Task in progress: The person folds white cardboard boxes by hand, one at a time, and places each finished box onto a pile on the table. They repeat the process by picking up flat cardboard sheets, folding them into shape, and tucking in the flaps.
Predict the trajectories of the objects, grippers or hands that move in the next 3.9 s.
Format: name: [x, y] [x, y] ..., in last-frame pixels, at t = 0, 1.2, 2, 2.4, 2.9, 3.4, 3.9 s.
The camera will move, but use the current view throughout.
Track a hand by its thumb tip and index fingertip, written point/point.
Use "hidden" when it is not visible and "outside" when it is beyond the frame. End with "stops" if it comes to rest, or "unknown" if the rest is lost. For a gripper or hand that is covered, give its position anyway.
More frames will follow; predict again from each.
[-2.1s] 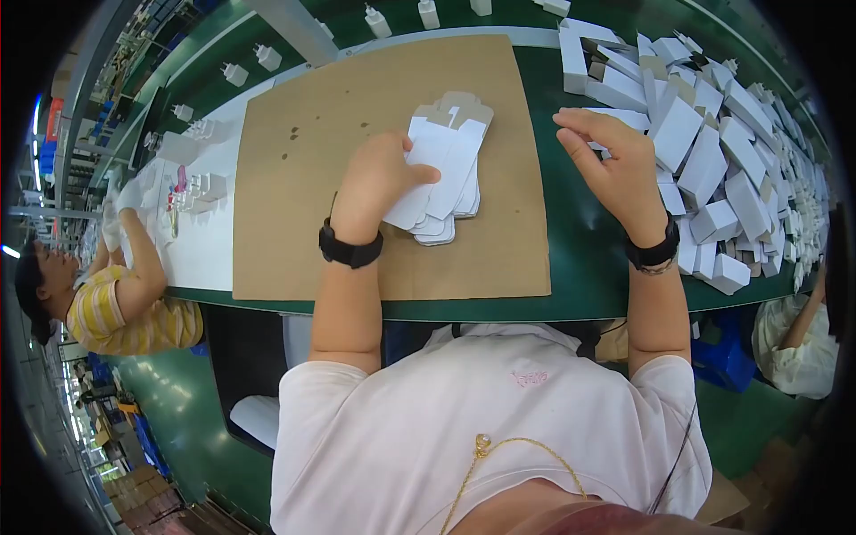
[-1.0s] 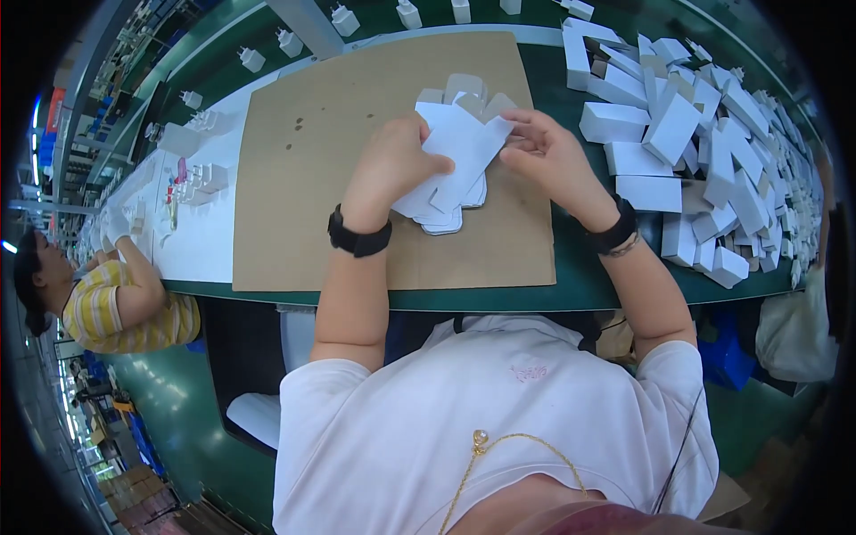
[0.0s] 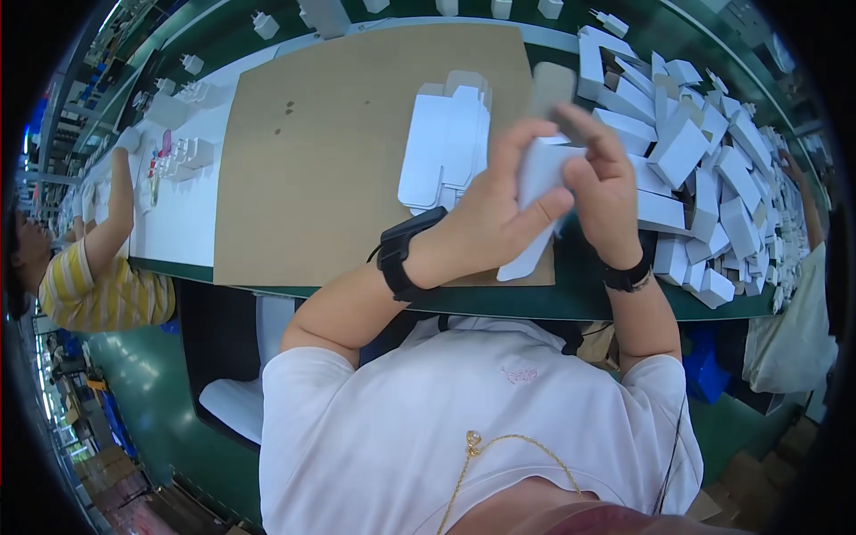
white cardboard box: [538, 194] [736, 94] [750, 146] stops
white cardboard box: hidden [451, 117] [512, 151] [503, 176] [491, 211] [505, 206] [514, 209]
left hand: [565, 206]/[538, 121] [467, 131]/[438, 80] [522, 178]/[514, 157] [517, 191]/[496, 122] [488, 185]/[482, 126] [521, 198]/[495, 117] [526, 206]/[501, 124]
right hand: [574, 159]/[571, 118] [754, 138]/[776, 124] [527, 156]/[544, 99] [528, 155]/[544, 130] [503, 164]/[503, 139] [564, 154]/[538, 131] [557, 180]/[538, 151]

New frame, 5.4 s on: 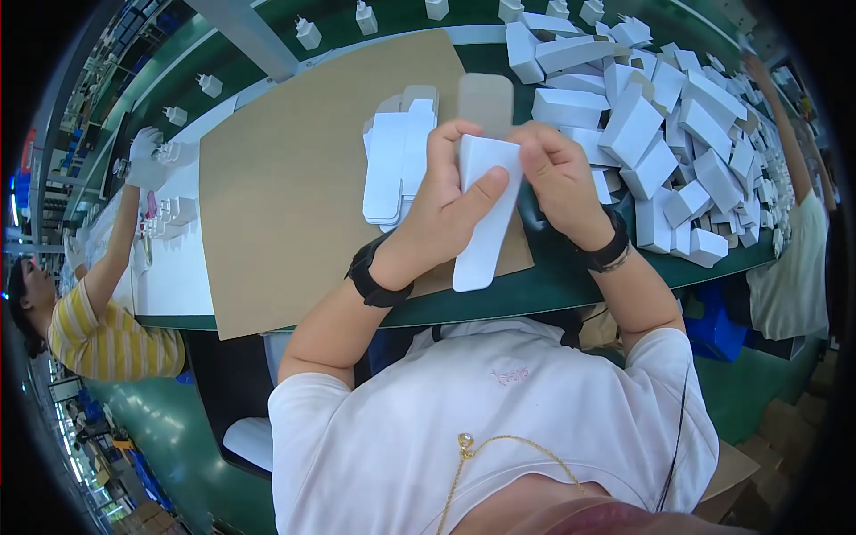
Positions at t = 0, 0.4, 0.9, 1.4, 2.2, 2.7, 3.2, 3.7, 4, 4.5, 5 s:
white cardboard box: [486, 201] [481, 205] [468, 208] [575, 85] stops
white cardboard box: hidden hidden [396, 160] [404, 163] [488, 166] [480, 204] [480, 208] [520, 129] [563, 113] [500, 108] [500, 108]
white cardboard box: hidden hidden hidden hidden hidden hidden [402, 156] [402, 156] [397, 165] [500, 164] [500, 173]
left hand: [505, 176]/[476, 128] [507, 193]/[470, 120] [495, 173]/[463, 116] [404, 171]/[371, 163] [498, 195]/[467, 165] [496, 178]/[476, 132] [504, 198]/[465, 125] [458, 164]/[418, 108] [407, 174]/[368, 154] [503, 185]/[477, 180] [517, 209]/[490, 157]
right hand: [526, 147]/[499, 142] [536, 157]/[509, 134] [516, 167]/[501, 146] [563, 120]/[564, 99] [499, 177]/[510, 148] [510, 156]/[486, 137] [525, 147]/[502, 125] [555, 137]/[549, 108] [590, 117]/[587, 101] [520, 150]/[521, 94] [511, 190]/[547, 169]

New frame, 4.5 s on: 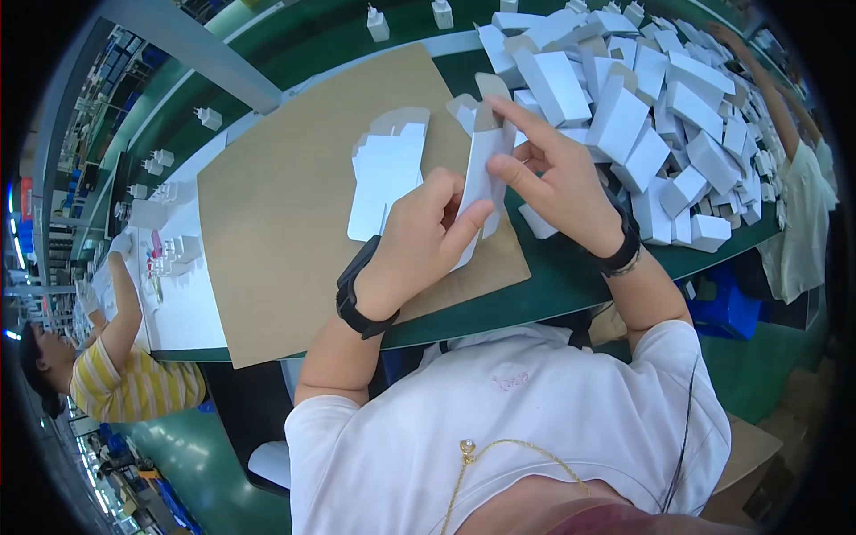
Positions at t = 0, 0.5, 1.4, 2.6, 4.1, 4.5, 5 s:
white cardboard box: [483, 181] [483, 190] [481, 227] hidden hidden hidden hidden
white cardboard box: hidden hidden [370, 190] [440, 172] [458, 207] [429, 255] [423, 259]
left hand: [485, 205]/[459, 202] [502, 225]/[469, 178] [491, 221]/[455, 145] [442, 196]/[415, 186] [482, 234]/[450, 183] [461, 235]/[422, 164] [449, 224]/[413, 156]
right hand: [498, 168]/[494, 109] [493, 210]/[528, 183] [517, 174]/[493, 145] [485, 180]/[475, 120] [476, 207]/[483, 170] [460, 196]/[449, 159] [466, 197]/[443, 170]

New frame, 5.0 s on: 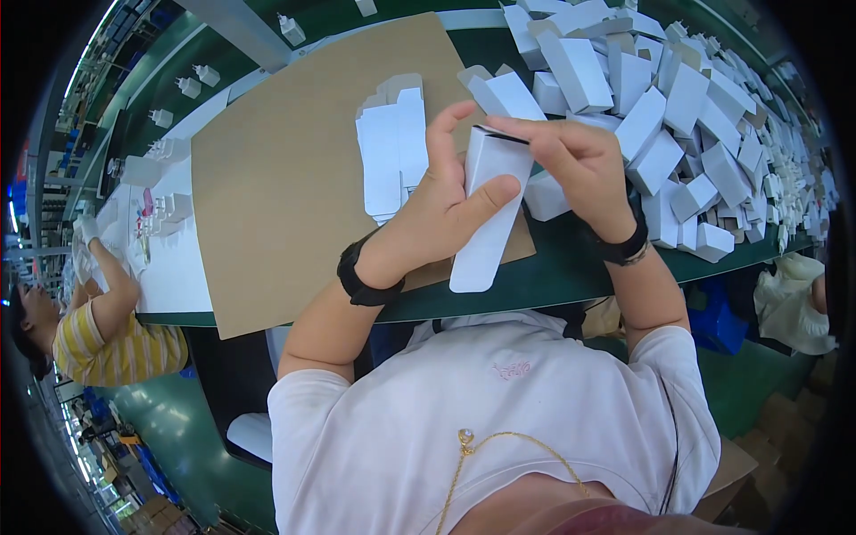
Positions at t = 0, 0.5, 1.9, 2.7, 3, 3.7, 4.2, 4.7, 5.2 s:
white cardboard box: [490, 203] [483, 203] [614, 49] hidden hidden hidden hidden hidden hidden
white cardboard box: [389, 150] [389, 150] [474, 158] [486, 162] [480, 179] [452, 213] [457, 214] [455, 209] [633, 75]
left hand: [509, 177]/[470, 112] [511, 190]/[466, 114] [474, 186]/[458, 178] [468, 193]/[449, 192] [479, 215]/[466, 170] [464, 189]/[431, 119] [473, 193]/[435, 130] [476, 186]/[436, 116] [380, 165]/[340, 134]
right hand: [530, 153]/[505, 127] [521, 156]/[494, 128] [474, 169]/[489, 96] [501, 169]/[514, 141] [500, 183]/[519, 155] [484, 180]/[464, 153] [493, 156]/[467, 132] [499, 155]/[471, 140] [610, 81]/[613, 70]

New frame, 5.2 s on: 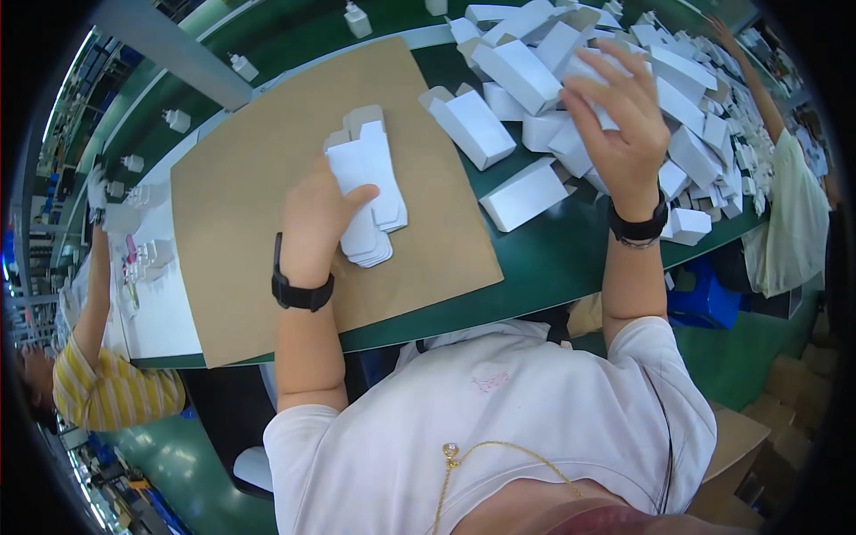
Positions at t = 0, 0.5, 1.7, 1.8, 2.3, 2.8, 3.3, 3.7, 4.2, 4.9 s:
white cardboard box: [598, 78] [594, 99] stops
white cardboard box: [356, 185] [345, 193] [339, 189] [340, 200] [438, 177] [468, 181] [458, 220] [451, 229] [463, 174] [602, 46]
white cardboard box: hidden hidden hidden hidden hidden [344, 191] [344, 191] [344, 191] [344, 191] [386, 164]
left hand: [368, 189]/[327, 161] [344, 186]/[320, 180] [320, 194]/[314, 190] [314, 203]/[304, 202] [432, 196]/[420, 189] [496, 224]/[429, 133] [473, 189]/[441, 139] [479, 227]/[442, 145] [439, 193]/[401, 132] [389, 181]/[357, 169]
right hand: [578, 87]/[580, 77] [505, 152]/[500, 132] [492, 156]/[493, 145] [489, 153]/[491, 145] [467, 186]/[450, 117] [481, 181]/[518, 183] [500, 163]/[477, 156] [495, 162]/[463, 143] [510, 157]/[493, 107] [523, 138]/[509, 101]

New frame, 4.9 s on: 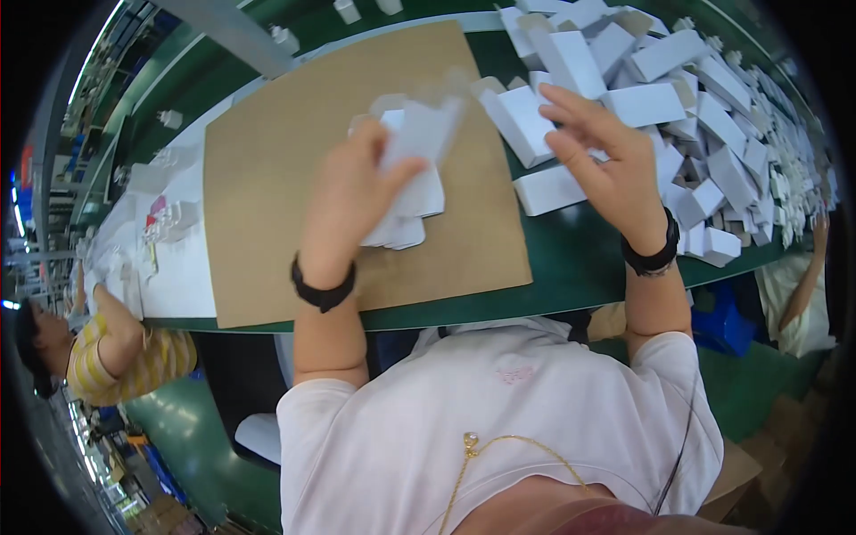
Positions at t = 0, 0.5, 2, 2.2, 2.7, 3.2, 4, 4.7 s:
white cardboard box: [416, 147] [489, 171] [505, 143] [697, 50] [687, 76] stops
white cardboard box: hidden [356, 175] [356, 175] [367, 173] [479, 173] [502, 196] [478, 227] [736, 84]
left hand: [418, 164]/[386, 148] [511, 213]/[464, 122] [452, 168]/[427, 111] [375, 175]/[337, 144] [494, 183]/[465, 178] [510, 205]/[470, 136] [509, 218]/[469, 130] [377, 184]/[330, 148]
right hand: [562, 137]/[551, 97] [508, 184]/[532, 168] [562, 135]/[563, 94] [703, 80]/[723, 66] [499, 168]/[497, 115] [511, 168]/[525, 121] [526, 156]/[500, 131] [738, 97]/[752, 75]

